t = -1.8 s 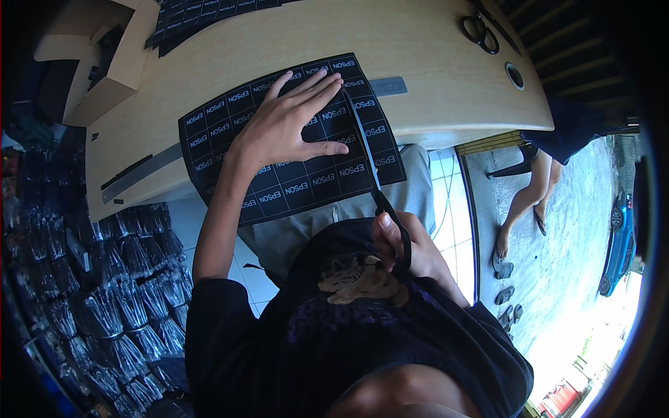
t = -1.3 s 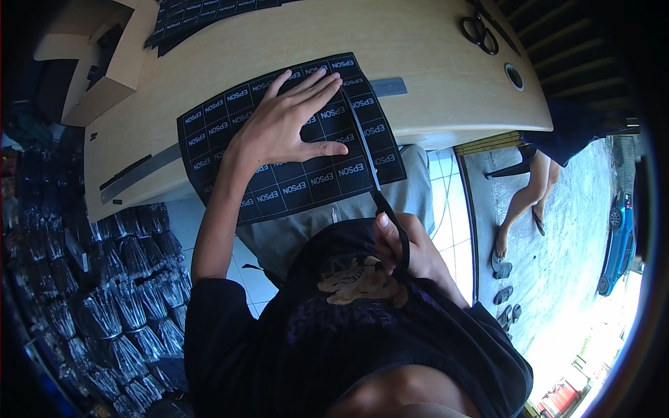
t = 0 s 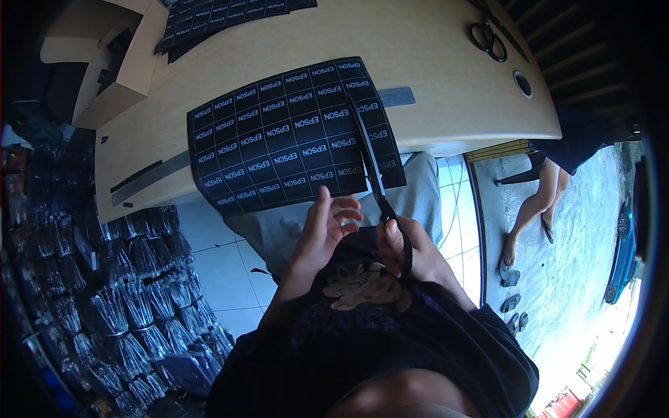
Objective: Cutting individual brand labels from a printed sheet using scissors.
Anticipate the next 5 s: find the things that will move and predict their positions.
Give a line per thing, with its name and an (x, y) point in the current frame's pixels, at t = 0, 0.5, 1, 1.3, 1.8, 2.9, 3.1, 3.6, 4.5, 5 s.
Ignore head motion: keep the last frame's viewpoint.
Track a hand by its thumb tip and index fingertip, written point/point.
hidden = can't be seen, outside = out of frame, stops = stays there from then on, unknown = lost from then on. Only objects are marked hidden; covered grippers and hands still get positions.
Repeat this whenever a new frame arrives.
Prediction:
black EPSON label sheet: (293, 134) (296, 138) (298, 158) (296, 159) (294, 157) (271, 128) (269, 126) (261, 122) (254, 127) (253, 127)
large black scissors: (380, 199) (378, 188) (382, 184) (381, 182) (378, 176) (363, 133) (361, 130) (350, 109) (347, 107) (341, 104)
left hand: (317, 190)/(352, 200) (319, 178)/(309, 164) (336, 197)/(329, 184) (336, 197)/(331, 185) (332, 196)/(326, 184) (312, 152)/(309, 150) (312, 148)/(311, 147) (302, 139)/(299, 136) (296, 144)/(291, 134) (295, 144)/(291, 134)
right hand: (389, 221)/(384, 248) (397, 215)/(382, 243) (395, 202)/(383, 231) (389, 200)/(383, 229) (387, 197)/(388, 234) (371, 140)/(391, 190) (368, 137)/(388, 185) (367, 113)/(373, 157) (364, 99)/(373, 148) (355, 97)/(369, 145)

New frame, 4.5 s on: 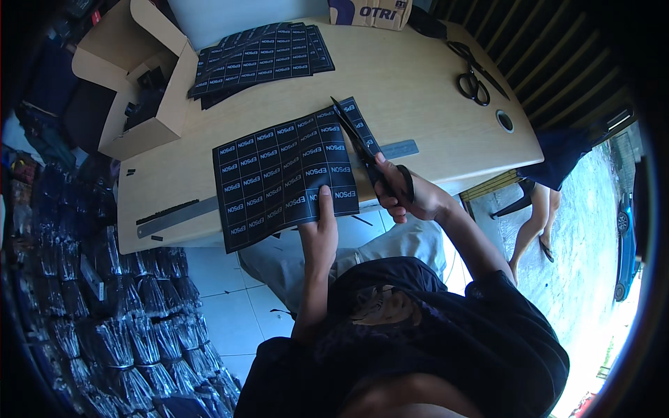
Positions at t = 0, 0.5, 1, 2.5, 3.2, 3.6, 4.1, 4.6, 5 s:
black EPSON label sheet: (286, 176) (285, 175) (285, 176) (289, 175) (298, 173) stops
large black scissors: (367, 159) (363, 156) (364, 151) (392, 261) (382, 254) (381, 251) stops
black EPSON label strip: (366, 136) (364, 133) (380, 148) stops
left hand: (324, 190)/(317, 182) (323, 191)/(317, 183) (327, 189)/(328, 185) (322, 206)/(336, 214) (333, 206)/(333, 203) (342, 205)/(338, 200) (347, 204)/(343, 199) (346, 203)/(340, 197) (346, 202)/(336, 194)
right hand: (380, 152)/(388, 191) (374, 150)/(385, 189) (374, 161)/(386, 194) (411, 291)/(405, 295) (393, 281)/(386, 282) (394, 275)/(383, 279) (395, 272)/(383, 277) stops

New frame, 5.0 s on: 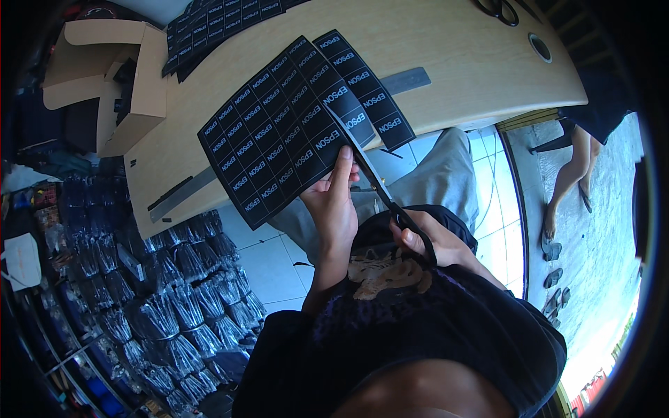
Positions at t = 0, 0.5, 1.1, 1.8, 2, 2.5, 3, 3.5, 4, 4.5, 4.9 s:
black EPSON label sheet: (284, 126) (285, 127) (288, 128) (293, 135) (290, 140) (292, 137) (297, 136) (299, 135) (301, 134) (304, 139) (303, 146)
large black scissors: (392, 206) (391, 206) (390, 204) (377, 186) (376, 187) (374, 183) (373, 180) (373, 178) (374, 175) (376, 165) (374, 158)
left hand: (345, 153)/(333, 144) (345, 152)/(332, 141) (349, 151)/(343, 147) (361, 168)/(350, 163) (360, 170)/(351, 165) (361, 175)/(354, 169) (367, 177)/(358, 170) unknown
right hand: (405, 237)/(399, 239) (403, 233)/(400, 242) (396, 229)/(404, 246) (396, 219)/(391, 234) (392, 215)/(386, 232) (389, 212)/(383, 228) (388, 204)/(383, 233) (386, 198)/(384, 232) (382, 196)/(382, 227) (390, 180)/(378, 212) (385, 177)/(382, 206)

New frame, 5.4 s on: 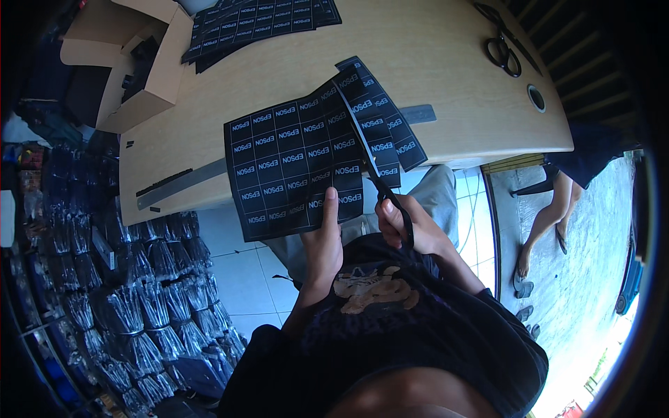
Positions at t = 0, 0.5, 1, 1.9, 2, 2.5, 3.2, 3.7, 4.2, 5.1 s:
black EPSON label sheet: (307, 160) (297, 170) (282, 168) (285, 181) (285, 181) (281, 188) (276, 192) (263, 176) (270, 182) (264, 146)
large black scissors: (374, 176) (370, 178) (365, 180) (358, 185) (358, 185) (361, 185) (365, 184) (358, 169) (352, 156) (335, 91)
black EPSON label strip: hidden (368, 129) (359, 130) (357, 135) (356, 134) (352, 131) (351, 129) (354, 130) (359, 127) (344, 77)
left hand: (329, 192)/(328, 184) (334, 194)/(319, 181) (318, 199)/(302, 186) (328, 206)/(317, 197) (328, 207)/(316, 198) (322, 210)/(315, 202) (323, 214)/(312, 207) (302, 197)/(294, 190) (308, 200)/(304, 194) (312, 146)/(300, 139)

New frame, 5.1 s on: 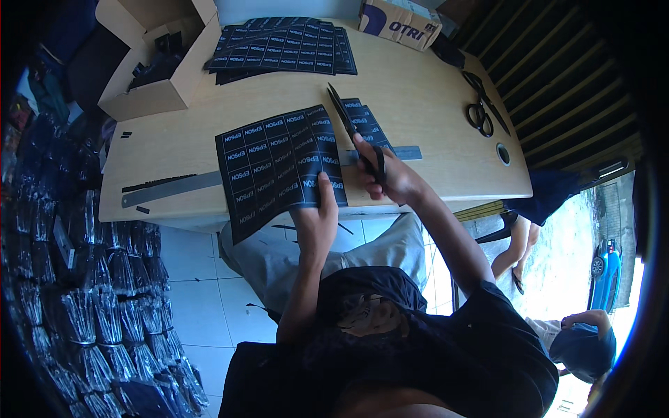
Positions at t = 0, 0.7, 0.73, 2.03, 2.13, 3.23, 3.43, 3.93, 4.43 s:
black EPSON label sheet: (280, 167) (278, 170) (279, 169) (296, 171) (298, 171) (301, 173) stops
large black scissors: (352, 132) (422, 127) (428, 132) (380, 272) (381, 271) (371, 246) (370, 245) (368, 247) (364, 249)
left hand: (327, 175)/(313, 167) (318, 197)/(321, 200) (317, 200)/(321, 204) (326, 214)/(325, 213) (327, 213)/(326, 214) (343, 207)/(338, 206) stops
right hand: (360, 133)/(367, 167) (457, 148)/(415, 180) (462, 157)/(420, 186) (403, 303)/(390, 303) (405, 302)/(389, 304) (399, 276)/(378, 285) (396, 274)/(378, 288) (387, 274)/(378, 287) (379, 275)/(375, 295)

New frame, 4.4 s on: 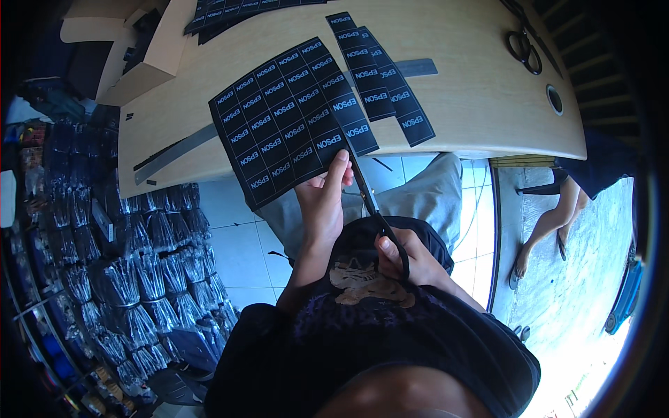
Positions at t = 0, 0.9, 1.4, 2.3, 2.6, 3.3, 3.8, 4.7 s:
black EPSON label sheet: (291, 120) (296, 123) (296, 123) (301, 129) (300, 129) (294, 135) (290, 140) (278, 143)
large black scissors: (371, 205) (364, 188) (365, 188) (364, 164) (360, 157) (358, 153) (361, 152) (350, 144)
left hand: (343, 154)/(341, 153) (351, 168)/(348, 165) (351, 169)/(348, 164) (357, 183)/(352, 176) (354, 187)/(348, 173) (351, 188)/(341, 174) (351, 188)/(342, 176) (334, 185)/(324, 172)
right hand: (384, 240)/(384, 258) (381, 215)/(375, 236) (372, 209)/(370, 236) (378, 181)/(364, 214) (373, 171)/(362, 205) (368, 169)/(377, 206) (369, 173)/(386, 204) (366, 153)/(376, 187)

